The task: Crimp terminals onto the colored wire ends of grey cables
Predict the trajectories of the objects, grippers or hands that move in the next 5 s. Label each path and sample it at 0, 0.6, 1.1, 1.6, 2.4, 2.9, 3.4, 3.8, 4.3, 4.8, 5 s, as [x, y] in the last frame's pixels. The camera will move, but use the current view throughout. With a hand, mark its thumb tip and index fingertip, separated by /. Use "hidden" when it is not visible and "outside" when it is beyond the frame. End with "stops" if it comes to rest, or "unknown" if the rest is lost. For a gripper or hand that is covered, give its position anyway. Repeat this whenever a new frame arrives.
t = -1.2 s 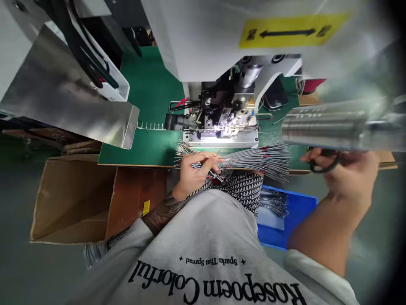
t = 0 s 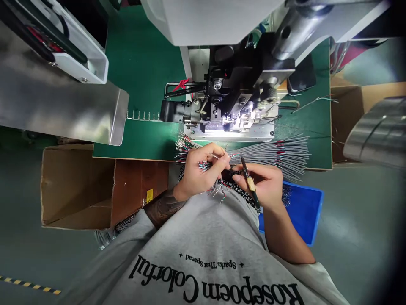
left hand: [233, 155]/[226, 164] [237, 162]/[231, 169] [239, 164]/[228, 171] [235, 163]/[227, 174] [232, 166]/[227, 174] [232, 164]/[226, 172] [235, 164]/[228, 171] [235, 164]/[231, 171] [233, 162]/[230, 169] [233, 165]/[232, 171] [234, 165]/[232, 171]
right hand: [231, 175]/[233, 170] [232, 174]/[234, 167] [233, 175]/[233, 170] [237, 176]/[236, 168] [228, 181]/[232, 171] [230, 175]/[232, 169] [230, 178]/[231, 173] [228, 180]/[232, 173] [243, 177]/[243, 169] [232, 179]/[235, 177] [232, 179]/[234, 177]

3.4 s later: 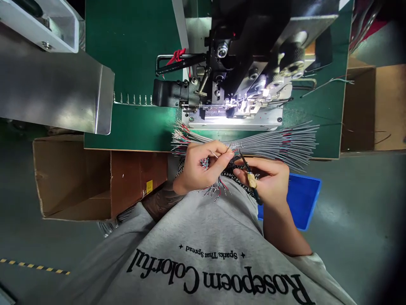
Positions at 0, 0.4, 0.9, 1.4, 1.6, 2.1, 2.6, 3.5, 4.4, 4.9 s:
right hand: [232, 169]/[232, 164] [229, 171]/[233, 164] [245, 168]/[246, 159] [234, 170]/[237, 168] [234, 171]/[235, 168] [236, 169]/[234, 168] [237, 169]/[239, 162] [232, 173]/[229, 172] [222, 178]/[226, 175] [220, 177]/[227, 174]

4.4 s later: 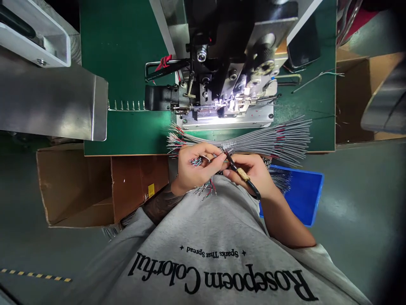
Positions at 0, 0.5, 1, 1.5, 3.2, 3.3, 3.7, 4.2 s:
black scissors: [242, 173] [241, 172] [241, 172] [237, 173] [310, 77] stops
bunch of grey cables with colored wire ends: [201, 169] [201, 169] [201, 168] [200, 167] [194, 151] [197, 150] [210, 146] [214, 142]
left hand: [228, 154]/[222, 160] [228, 154]/[221, 160] [226, 153]/[221, 159] [224, 150]/[220, 155] [220, 142]/[215, 144] [227, 143]/[218, 143] [233, 138]/[232, 144] [233, 131]/[232, 140]
right hand: [218, 177]/[222, 174] [216, 175]/[223, 172] [221, 170]/[220, 169] [226, 169]/[220, 168] unknown

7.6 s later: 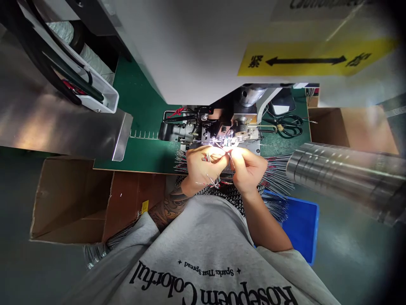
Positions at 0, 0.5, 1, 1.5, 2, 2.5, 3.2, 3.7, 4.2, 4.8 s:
bunch of grey cables with colored wire ends: [208, 164] [207, 163] [203, 170] [203, 172] [201, 168] [201, 164] [202, 165] [205, 166] [207, 171] [207, 168]
right hand: [231, 150]/[222, 151] [228, 152]/[220, 155] [220, 162]/[217, 161] [227, 154]/[226, 158] [238, 152]/[236, 158] [225, 151]/[226, 155] [215, 155]/[221, 157] [223, 151]/[226, 159] [219, 160]/[224, 164] [224, 155]/[227, 161]

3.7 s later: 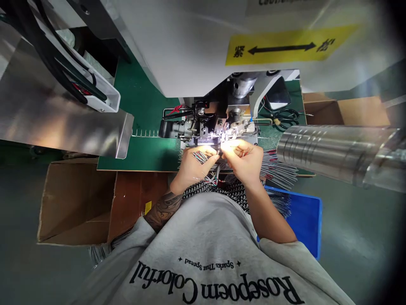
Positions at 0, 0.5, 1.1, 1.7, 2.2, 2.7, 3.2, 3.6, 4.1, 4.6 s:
left hand: [219, 155]/[216, 158] [222, 160]/[220, 167] [220, 156]/[219, 161] [220, 155]/[222, 158] [221, 152]/[225, 153] [218, 151]/[223, 152] [221, 153]/[226, 154] [224, 151]/[227, 154] [222, 148]/[225, 151] [224, 151]/[227, 154]
right hand: [221, 146]/[225, 153] [217, 154]/[223, 158] [222, 150]/[226, 155] [221, 148]/[222, 153] [228, 143]/[227, 152] unknown

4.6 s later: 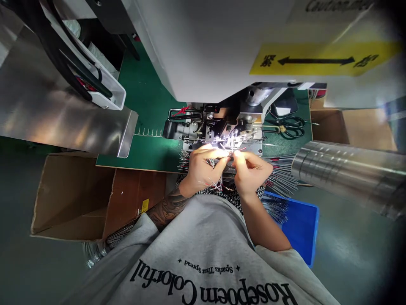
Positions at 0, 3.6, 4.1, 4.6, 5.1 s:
bunch of grey cables with colored wire ends: [212, 165] [208, 171] [205, 171] [205, 164] [204, 168]
left hand: [228, 155]/[231, 159] [230, 163]/[225, 165] [217, 166]/[213, 162] [221, 165]/[214, 162] [224, 163]/[214, 166]
right hand: [235, 150]/[232, 161] [229, 158]/[230, 162] [235, 158]/[236, 161] [224, 163]/[229, 157] [224, 151]/[225, 156]

